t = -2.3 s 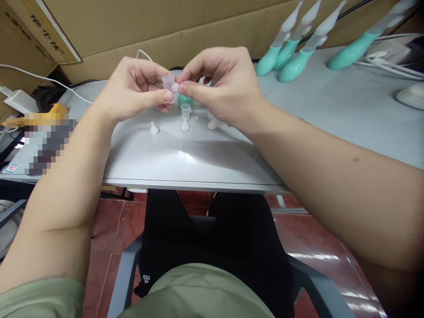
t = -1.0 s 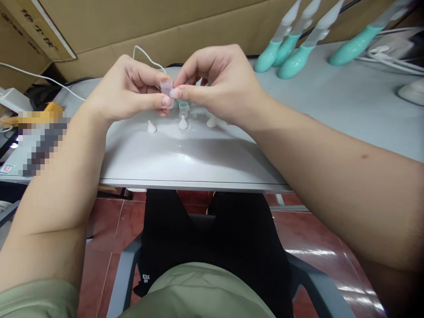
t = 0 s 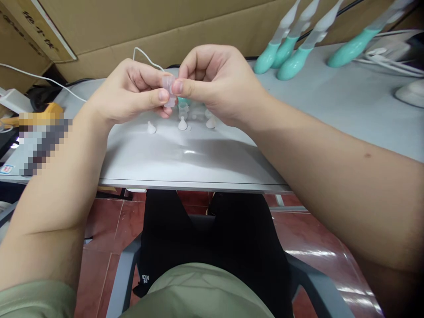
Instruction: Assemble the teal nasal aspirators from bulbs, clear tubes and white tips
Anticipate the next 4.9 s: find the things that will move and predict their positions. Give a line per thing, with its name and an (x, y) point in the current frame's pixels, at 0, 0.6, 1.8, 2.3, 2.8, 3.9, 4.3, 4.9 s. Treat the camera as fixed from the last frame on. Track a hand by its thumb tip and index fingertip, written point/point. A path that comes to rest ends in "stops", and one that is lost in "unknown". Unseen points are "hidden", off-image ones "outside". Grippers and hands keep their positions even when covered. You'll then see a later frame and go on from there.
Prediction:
clear plastic tube: (169, 91) (170, 71) (155, 87) (150, 113) (150, 114) (146, 112) (154, 93) (169, 60)
teal bulb: hidden (158, 102) (158, 102) (158, 102) (158, 102) (143, 83) (140, 77) (143, 81)
small white round cap: (170, 79) (169, 71) hidden hidden hidden hidden hidden hidden
left hand: (172, 104)/(169, 100) (170, 94)/(179, 57) (166, 91)/(173, 75) (159, 119)/(152, 114) (160, 105)/(147, 109) (151, 88)/(149, 84) (155, 83)/(139, 73) (162, 87)/(158, 77)
right hand: (158, 74)/(181, 86) (164, 86)/(177, 84) (171, 97)/(173, 79) (178, 97)/(174, 88) (170, 101)/(172, 97) (146, 127)/(154, 119) unknown

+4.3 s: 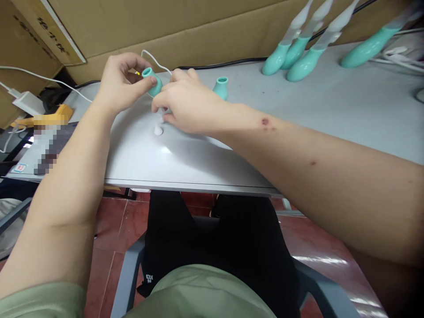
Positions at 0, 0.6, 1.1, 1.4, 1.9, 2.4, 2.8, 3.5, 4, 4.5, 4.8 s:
clear plastic tube: (165, 97) (181, 65) (177, 66) (175, 70) (176, 81) (177, 90) (177, 88) (177, 94) (177, 95) (163, 77) (170, 80)
teal bulb: (152, 82) (157, 87) (158, 81) (155, 82) (155, 86) (158, 92) (158, 89) (159, 94) (160, 94) (149, 83) (151, 83)
white cone tip: (158, 130) (158, 130) (158, 130) (158, 130) (158, 130) (158, 130) (158, 130) (158, 130) (158, 130) (158, 130) (166, 109)
left hand: (166, 87)/(150, 77) (174, 92)/(170, 81) (178, 91)/(172, 85) (208, 106)/(200, 94) (177, 99)/(171, 84) (181, 108)/(173, 92) (176, 109)/(173, 87) (186, 114)/(176, 93) (187, 118)/(178, 96) (178, 106)/(166, 85) (175, 103)/(167, 83)

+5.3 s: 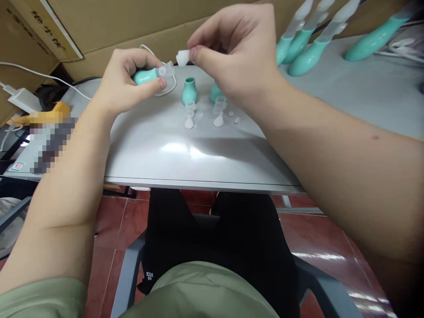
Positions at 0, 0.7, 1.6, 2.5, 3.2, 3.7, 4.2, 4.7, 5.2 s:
clear plastic tube: (165, 71) (170, 71) (172, 77) (147, 59) (153, 77) hidden hidden hidden hidden
teal bulb: (146, 77) (151, 76) (157, 80) (154, 84) (160, 95) (161, 94) hidden hidden hidden
white cone tip: (183, 57) (181, 68) (184, 75) (143, 39) (151, 62) stops
small white ring: (195, 126) (195, 126) (195, 126) (195, 126) hidden hidden hidden hidden (204, 112)
left hand: (178, 88)/(164, 76) (183, 86)/(171, 77) (189, 88)/(176, 78) (174, 63)/(144, 60) (169, 96)/(156, 59) (205, 75)/(196, 10) (200, 130)/(196, 116) (188, 129)/(182, 123) (189, 125)/(180, 119)
right hand: (191, 56)/(181, 52) (185, 76)/(173, 65) (176, 85)/(176, 74) (211, 77)/(196, 78) (193, 125)/(202, 124) (192, 132)/(200, 124) (200, 121)/(199, 129) (209, 121)/(205, 128) (203, 118)/(207, 114)

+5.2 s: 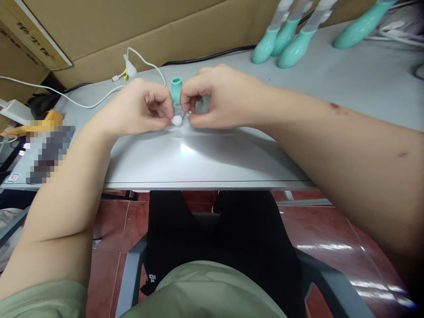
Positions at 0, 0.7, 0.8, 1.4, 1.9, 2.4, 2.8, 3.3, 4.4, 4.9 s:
white cone tip: (177, 120) (173, 90) (174, 90) (175, 85) (175, 85) (175, 88) (175, 89) (176, 90) (176, 86) (177, 92)
small white ring: (188, 114) (181, 89) (183, 87) (182, 84) hidden hidden hidden hidden hidden hidden
left hand: (174, 128)/(165, 122) (177, 88)/(173, 79) (179, 93)/(175, 81) (178, 87)/(177, 74) (175, 87)/(175, 76) (164, 80)/(171, 76) (161, 82)/(168, 81) (170, 116)/(172, 85) (166, 115)/(173, 78) (208, 103)/(216, 59)
right hand: (189, 119)/(191, 116) (183, 98)/(186, 85) (182, 96)/(186, 83) (182, 93)/(182, 83) (185, 88)/(181, 85) (172, 93)/(180, 90) (177, 94)/(184, 84) (180, 90)/(182, 89) (184, 83)/(182, 88) (172, 88)/(186, 84)

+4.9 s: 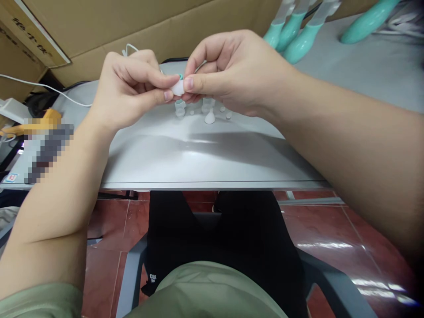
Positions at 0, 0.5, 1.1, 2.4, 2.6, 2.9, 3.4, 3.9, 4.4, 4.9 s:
white cone tip: (178, 88) (179, 88) (169, 80) (180, 123) stops
clear plastic tube: (180, 109) (180, 109) (180, 109) (182, 106) (182, 107) (179, 103) (167, 77) (173, 77) (174, 81) (175, 84)
small white round cap: (192, 112) (192, 112) (192, 112) hidden hidden hidden (187, 77) (182, 73) (180, 78) (180, 81)
left hand: (212, 98)/(220, 50) (180, 97)/(179, 81) (225, 104)/outside (191, 115)/(184, 99) (186, 115)/(181, 104) (183, 109)/(176, 98) (168, 82)/(169, 58) (178, 78)/(179, 61) (180, 78)/(181, 66) (182, 82)/(185, 68)
right hand: (173, 84)/(187, 79) (170, 90)/(189, 79) (183, 86)/(188, 88) (198, 106)/(196, 118) (195, 113)/(197, 120) (193, 112)/(197, 116) (195, 79)/(188, 78) (173, 74)/(182, 67) (168, 82)/(184, 71) (165, 91)/(183, 75)

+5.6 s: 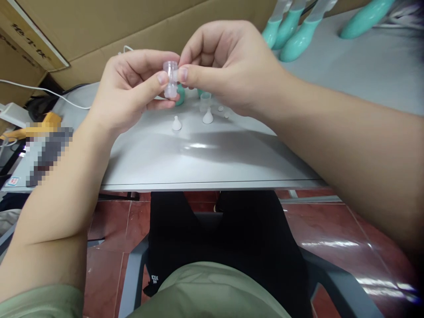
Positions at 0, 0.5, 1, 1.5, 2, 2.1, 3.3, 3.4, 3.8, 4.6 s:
clear plastic tube: (171, 79) (175, 70) (176, 80) (176, 82) (176, 81) (176, 81) (183, 50) (183, 51) (182, 54) (186, 54)
teal bulb: (180, 96) (180, 96) (180, 96) (180, 96) (180, 96) (180, 96) (180, 96) (180, 87) (178, 91) (170, 86)
left hand: (185, 80)/(179, 63) (169, 82)/(167, 56) (173, 90)/(172, 74) (175, 89)/(171, 77) (171, 92)/(169, 76) (172, 87)/(168, 74) (174, 101)/(171, 69) (172, 105)/(176, 75) (174, 101)/(175, 83) (185, 99)/(183, 81)
right hand: (157, 74)/(183, 68) (168, 89)/(185, 64) (186, 84)/(179, 78) (181, 88)/(177, 82) (175, 87)/(174, 82) (183, 88)/(176, 81) (188, 69)/(177, 58) (189, 69)/(174, 61) (183, 75)/(186, 63) (189, 63)/(188, 34)

